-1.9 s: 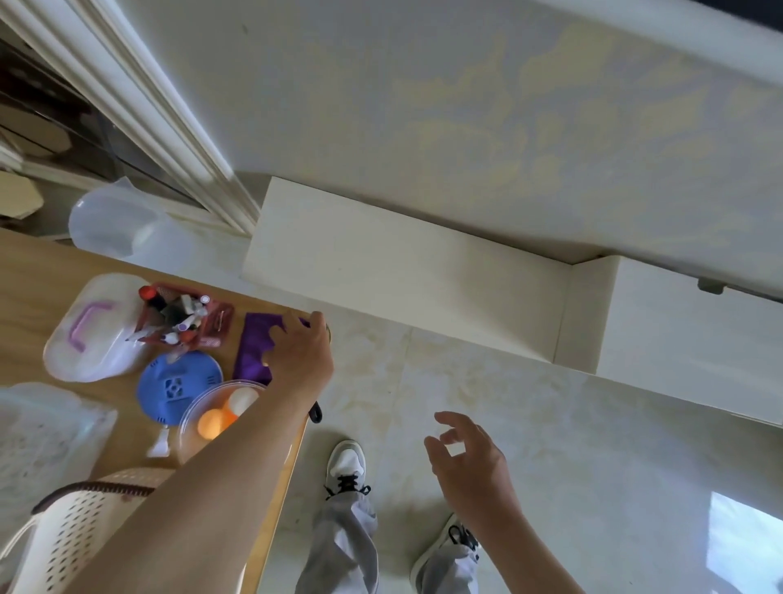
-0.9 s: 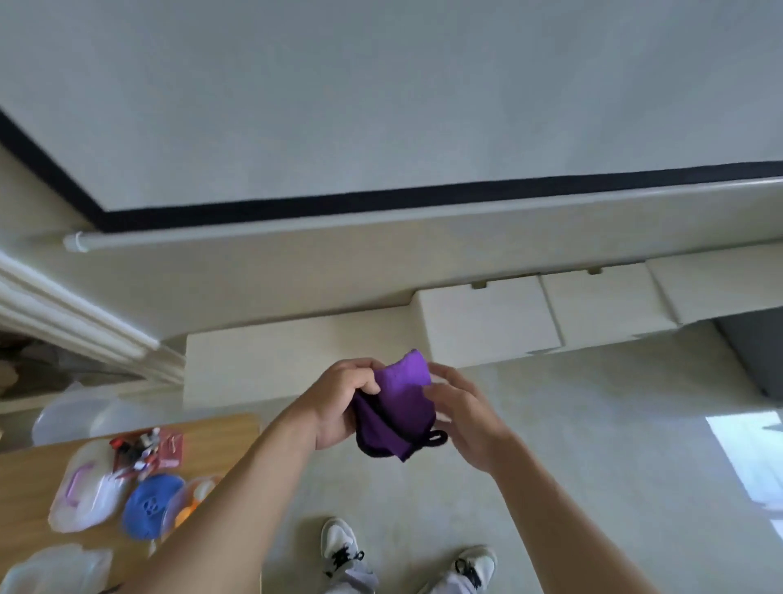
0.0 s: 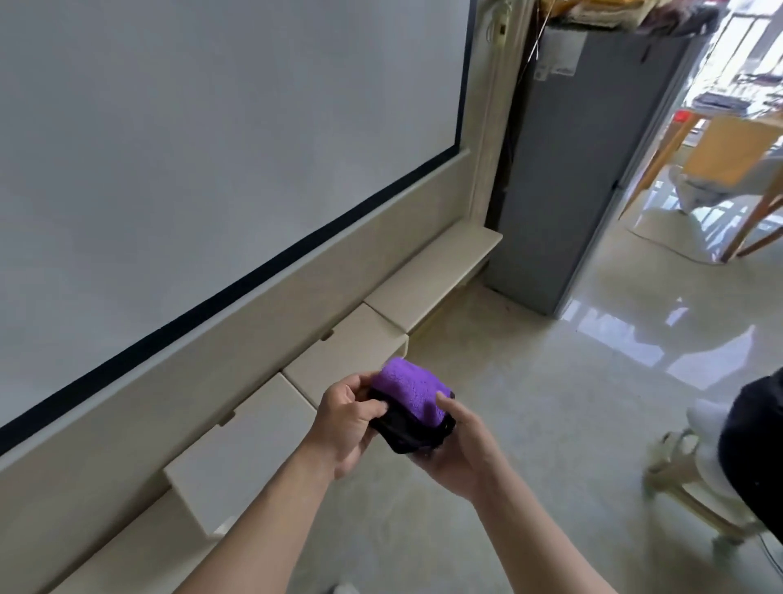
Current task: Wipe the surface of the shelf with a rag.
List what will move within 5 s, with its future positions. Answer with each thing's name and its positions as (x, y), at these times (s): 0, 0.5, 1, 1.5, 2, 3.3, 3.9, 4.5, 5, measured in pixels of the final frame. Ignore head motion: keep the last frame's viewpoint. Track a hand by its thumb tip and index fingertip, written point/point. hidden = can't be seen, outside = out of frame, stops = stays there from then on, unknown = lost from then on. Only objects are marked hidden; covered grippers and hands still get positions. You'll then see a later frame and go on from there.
purple and black rag: (411, 404) (427, 312) (471, 252) (471, 226) (450, 247) (470, 229) (462, 246) (431, 250) (437, 253)
left hand: (387, 412)/(392, 384) (407, 317)/(406, 307) (415, 264)/(415, 263) (429, 271)/(419, 272) stops
right hand: (428, 403)/(412, 400) (437, 309)/(430, 295) (477, 250)/(471, 242) (473, 227)/(473, 232) (447, 250)/(447, 240) (469, 230)/(473, 221) (461, 247)/(463, 237) (428, 253)/(431, 241) (438, 256)/(438, 244)

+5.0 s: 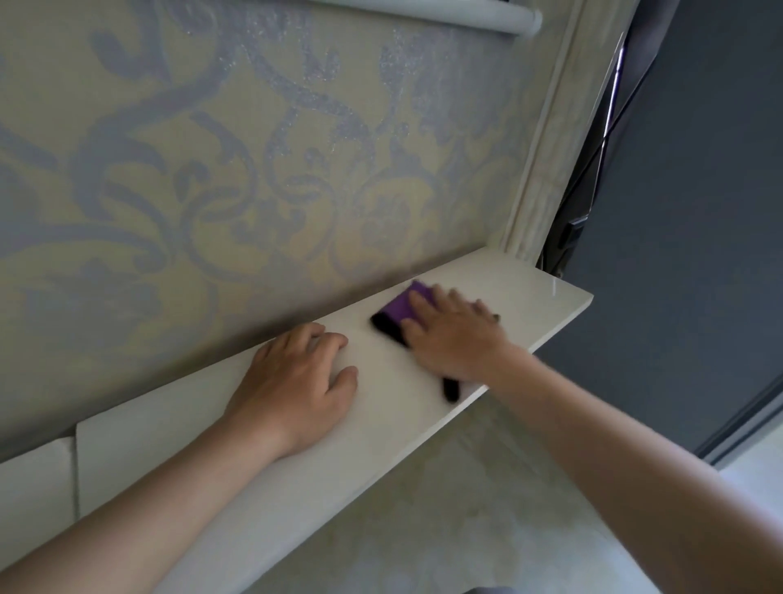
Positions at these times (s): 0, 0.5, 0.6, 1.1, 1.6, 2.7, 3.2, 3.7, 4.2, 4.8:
purple and black rag: (410, 310) (442, 328) (479, 306) (368, 316) (358, 322) (398, 353) (350, 361) (283, 369) (235, 391) (207, 405)
left hand: (351, 367)/(345, 340) (350, 364)/(342, 344) (336, 371)/(332, 352) (207, 430)/(228, 395) (204, 432)/(227, 398) (192, 415)/(187, 411) (104, 475)/(119, 456) (51, 491)/(72, 484) outside outside
right hand: (409, 318)/(418, 287) (445, 337)/(443, 312) (482, 309)/(485, 286) (364, 319)/(377, 294) (355, 326)/(364, 299) (388, 372)/(397, 334) (354, 367)/(345, 327) (281, 373)/(277, 335) (230, 401)/(224, 355) (201, 414)/(197, 369)

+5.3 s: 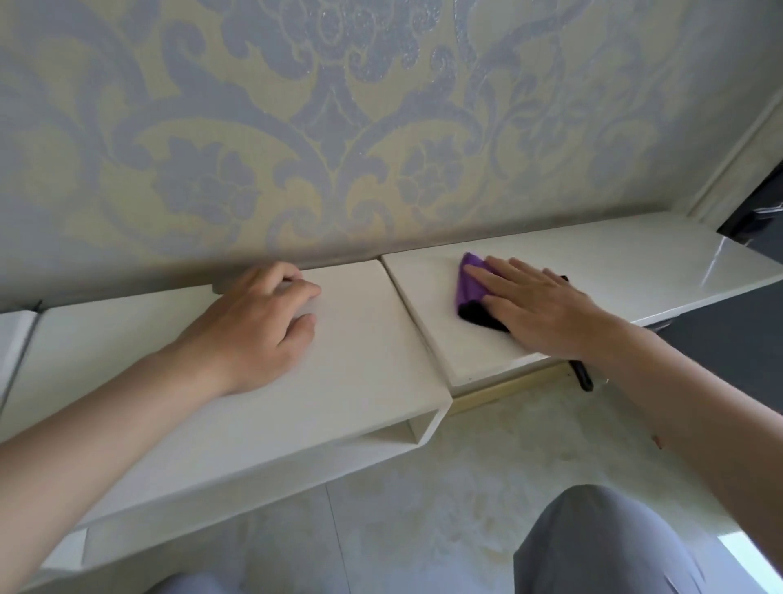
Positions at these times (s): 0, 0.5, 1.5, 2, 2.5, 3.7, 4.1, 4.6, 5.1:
purple and black rag: (480, 293) (458, 282) (394, 276) (372, 288) (143, 334) (262, 297) (273, 310) (129, 400) (16, 481)
left hand: (309, 313)/(313, 293) (310, 313)/(316, 300) (310, 316)/(308, 299) (256, 333)/(262, 332) outside/(0, 344) outside outside/(2, 344) outside outside
right hand: (489, 298)/(470, 295) (464, 281)/(454, 255) (389, 282)/(381, 246) (365, 293)/(366, 255) (105, 354)/(132, 299) (242, 311)/(263, 270) (267, 320)/(279, 276) (111, 418)/(130, 346) outside/(4, 435)

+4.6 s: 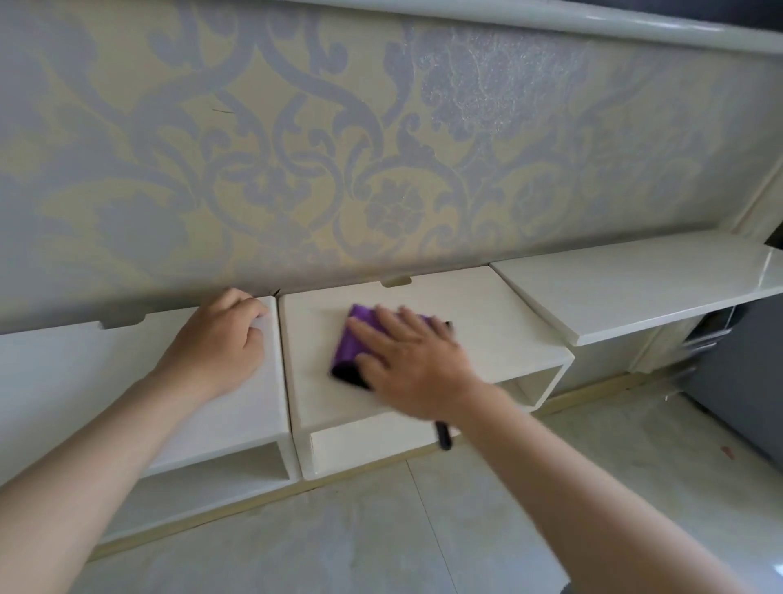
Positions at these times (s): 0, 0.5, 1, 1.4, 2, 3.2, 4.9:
purple and black rag: (363, 347) (321, 385) (452, 342) (389, 307) (348, 308) (317, 311) (437, 375)
left hand: (245, 326)/(257, 317) (253, 323)/(257, 324) (250, 328)/(255, 327) (250, 328)/(258, 323) (246, 325)/(259, 318) (249, 327)/(261, 320) (373, 428)/(357, 347)
right hand: (364, 353)/(355, 315) (304, 410)/(303, 362) (446, 351)/(441, 316) (390, 313)/(384, 284) (351, 311)/(346, 284) (315, 315)/(312, 285) (441, 378)/(437, 353)

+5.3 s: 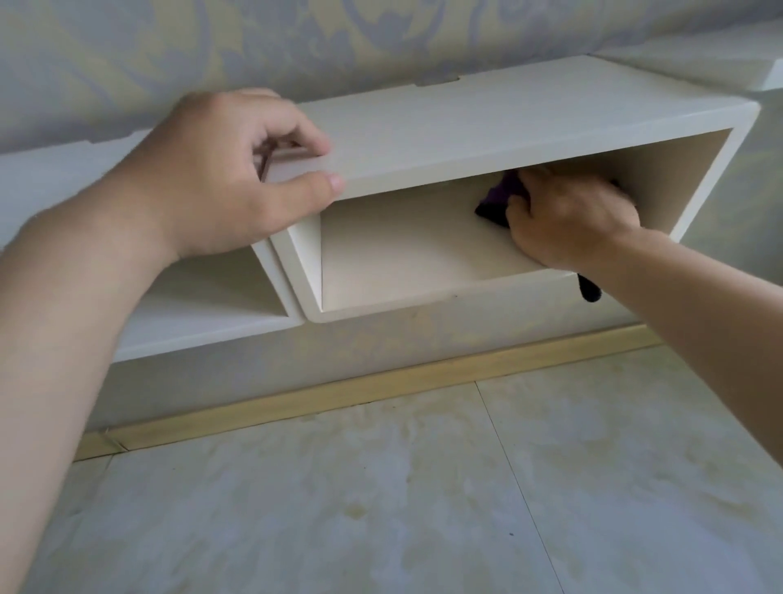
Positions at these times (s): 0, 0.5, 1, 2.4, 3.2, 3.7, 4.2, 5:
purple and black rag: (503, 200) (339, 227) (336, 209) (344, 262) (456, 247) (331, 226) (478, 188) (500, 200)
left hand: (341, 173)/(333, 148) (334, 171)/(326, 143) (335, 171)/(334, 146) (337, 178)/(333, 149) (339, 189)/(328, 143) (336, 187)/(325, 143) (339, 187)/(328, 142) (350, 201)/(333, 151)
right hand: (518, 189)/(527, 191) (334, 239)/(335, 214) (326, 231)/(325, 225) (341, 281)/(333, 247) (466, 249)/(468, 227) (324, 243)/(322, 238) (473, 184)/(490, 208) (495, 193)/(499, 197)

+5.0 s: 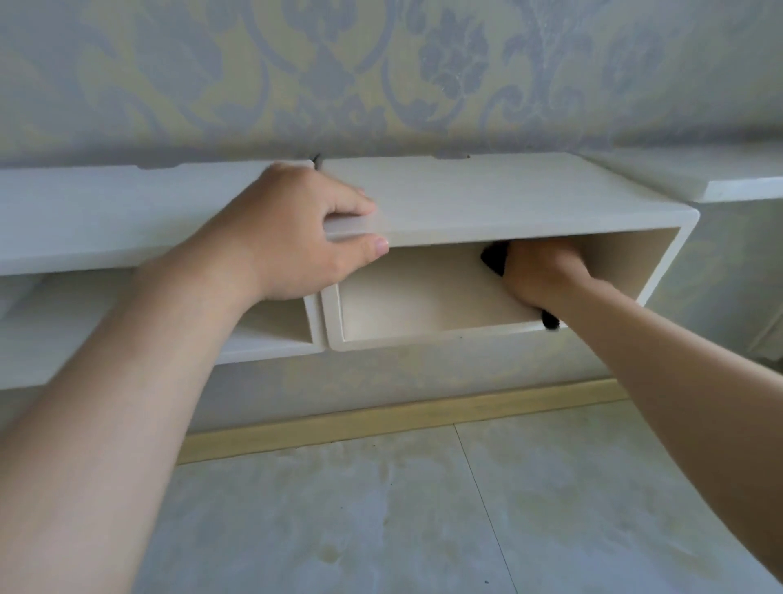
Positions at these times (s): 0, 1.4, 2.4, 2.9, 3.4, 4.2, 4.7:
purple and black rag: (497, 257) (264, 171) (224, 196) (180, 184) (74, 213) (92, 180) outside
left hand: (390, 247)/(374, 205) (131, 161)/(177, 186) (142, 173)/(175, 184) outside/(37, 189) outside/(20, 186) outside outside/(10, 266)
right hand: (494, 251)/(495, 254) (254, 156)/(283, 156) (226, 190)/(242, 189) (158, 169)/(200, 173) (37, 195)/(119, 215) (51, 154)/(134, 169) outside

